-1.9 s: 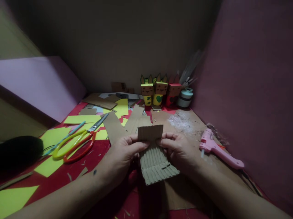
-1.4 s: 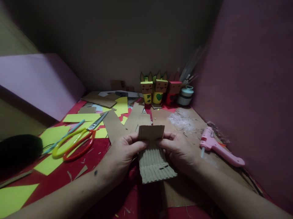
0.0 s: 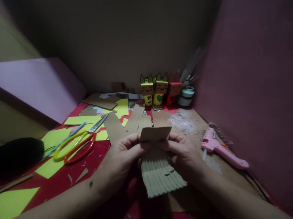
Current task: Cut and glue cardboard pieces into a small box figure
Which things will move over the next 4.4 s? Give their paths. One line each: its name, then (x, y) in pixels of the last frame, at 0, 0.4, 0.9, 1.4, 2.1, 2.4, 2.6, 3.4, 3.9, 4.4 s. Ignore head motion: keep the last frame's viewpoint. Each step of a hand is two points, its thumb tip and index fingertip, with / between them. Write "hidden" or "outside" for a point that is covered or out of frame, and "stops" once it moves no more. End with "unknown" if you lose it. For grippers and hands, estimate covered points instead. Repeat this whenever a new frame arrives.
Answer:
folded corrugated cardboard piece: (158, 162) (157, 161) (157, 168) (154, 167) (153, 163) (154, 163) (153, 163) (153, 164) (156, 165) (156, 166)
left hand: (155, 144)/(158, 140) (155, 148)/(157, 135) (160, 148)/(158, 143) (155, 145)/(148, 148) (155, 144)/(150, 145) (155, 144)/(151, 144) (157, 147)/(150, 147) (155, 141)/(153, 151) (153, 141)/(150, 155) (151, 143)/(150, 157)
right hand: (157, 146)/(160, 145) (157, 146)/(160, 145) (156, 150)/(158, 150) (155, 147)/(157, 150) (158, 149)/(159, 148) (160, 149)/(162, 148) (160, 149)/(160, 146) (166, 150)/(158, 148) (164, 142)/(160, 139) (159, 141)/(156, 146)

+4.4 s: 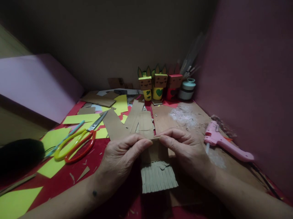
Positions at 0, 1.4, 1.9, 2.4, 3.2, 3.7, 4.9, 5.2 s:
folded corrugated cardboard piece: (157, 164) (159, 163) (157, 165) (157, 164) (156, 153) (156, 148) (152, 141) (150, 154)
left hand: (151, 139)/(150, 154) (153, 143)/(154, 142) (149, 141)/(152, 153) (153, 140)/(152, 151) (153, 132)/(150, 141) (154, 137)/(149, 126) (153, 141)/(150, 117) (143, 158)/(156, 121)
right hand: (159, 137)/(156, 142) (159, 134)/(160, 144) (155, 140)/(154, 146) (156, 136)/(158, 147) (155, 135)/(154, 140) (156, 133)/(150, 132) (157, 143)/(153, 121) (164, 142)/(158, 121)

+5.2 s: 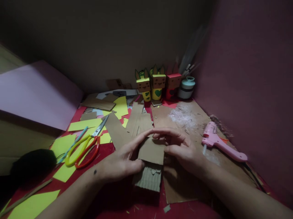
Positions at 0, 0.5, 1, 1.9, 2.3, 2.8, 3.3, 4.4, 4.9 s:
folded corrugated cardboard piece: (150, 162) (147, 171) (158, 145) (155, 145) (154, 147) (155, 150) (154, 152) (153, 141) (153, 138)
left hand: (145, 165)/(155, 129) (144, 173)/(154, 134) (154, 151)/(155, 143) (153, 145)/(151, 136) (156, 146)/(155, 140) (155, 144)/(156, 143) (156, 145)/(155, 146) (156, 146)/(154, 142) (158, 151)/(153, 138)
right hand: (163, 150)/(157, 130) (156, 159)/(144, 140) (160, 135)/(152, 133) (155, 141)/(146, 137) (157, 142)/(150, 137) (155, 152)/(153, 143) (154, 146)/(154, 143) (151, 154)/(149, 143) (152, 153)/(149, 138)

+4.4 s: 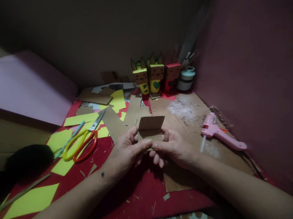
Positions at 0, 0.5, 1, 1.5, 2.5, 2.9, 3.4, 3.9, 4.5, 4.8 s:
folded corrugated cardboard piece: (151, 133) (152, 130) (150, 131) (150, 131) (154, 137) (156, 134) (146, 126) (147, 126) (146, 140) (155, 145)
left hand: (154, 137)/(152, 133) (157, 142)/(151, 130) (156, 147)/(152, 131) (155, 144)/(151, 128) (162, 146)/(155, 133) (158, 144)/(153, 131) (154, 142)/(150, 136) (151, 139)/(149, 138) (149, 137)/(150, 130) (155, 156)/(159, 135)
right hand: (149, 145)/(147, 135) (151, 145)/(148, 130) (150, 146)/(147, 128) (151, 143)/(148, 125) (153, 133)/(148, 132) (154, 130)/(148, 126) (148, 141)/(151, 148) (150, 137)/(151, 150) (152, 142)/(157, 146) (155, 138)/(152, 140)

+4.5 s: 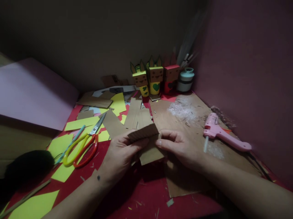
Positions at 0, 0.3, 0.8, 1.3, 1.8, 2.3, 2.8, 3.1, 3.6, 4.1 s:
folded corrugated cardboard piece: (147, 143) (157, 148) (158, 149) (156, 150) (156, 148) (157, 143) (153, 135) (153, 136) (142, 136) (143, 139)
left hand: (150, 140)/(151, 132) (157, 159)/(160, 138) (155, 148)/(156, 143) (153, 145)/(155, 139) (153, 144)/(154, 138) (156, 147)/(158, 134) (150, 140)/(157, 129) (149, 140)/(153, 130) (142, 128)/(146, 129) (141, 130)/(145, 131)
right hand: (154, 145)/(159, 149) (156, 140)/(154, 143) (156, 139)/(151, 140) (155, 137)/(159, 141) (157, 138)/(148, 134) (159, 136)/(151, 135) (161, 123)/(149, 133) (162, 127)/(154, 123) (155, 149)/(151, 125) (152, 162)/(157, 143)

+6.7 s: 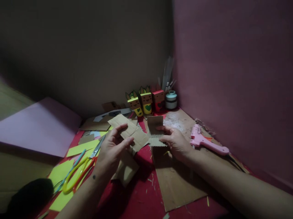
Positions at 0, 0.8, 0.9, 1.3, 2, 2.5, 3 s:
folded corrugated cardboard piece: (156, 131) (155, 137) (155, 137) (153, 139) (163, 142) (163, 148) (164, 152)
flat creased cardboard piece: (129, 133) (137, 146) (137, 148) (132, 144) stops
pink hot glue gun: (205, 142) (205, 142) (205, 142) (205, 142) (203, 139) (201, 138) (207, 130)
left hand: (134, 135)/(128, 126) (140, 138)/(139, 141) (140, 144)/(140, 147) (148, 139)/(144, 136) (161, 139)/(157, 136) (166, 150)/(163, 141) (168, 156)/(164, 143)
right hand: (160, 140)/(156, 128) (159, 147)/(155, 133) (158, 147)/(155, 133) (157, 150)/(154, 134) (211, 146)/(203, 133) (210, 147)/(200, 130) (203, 140)/(198, 140)

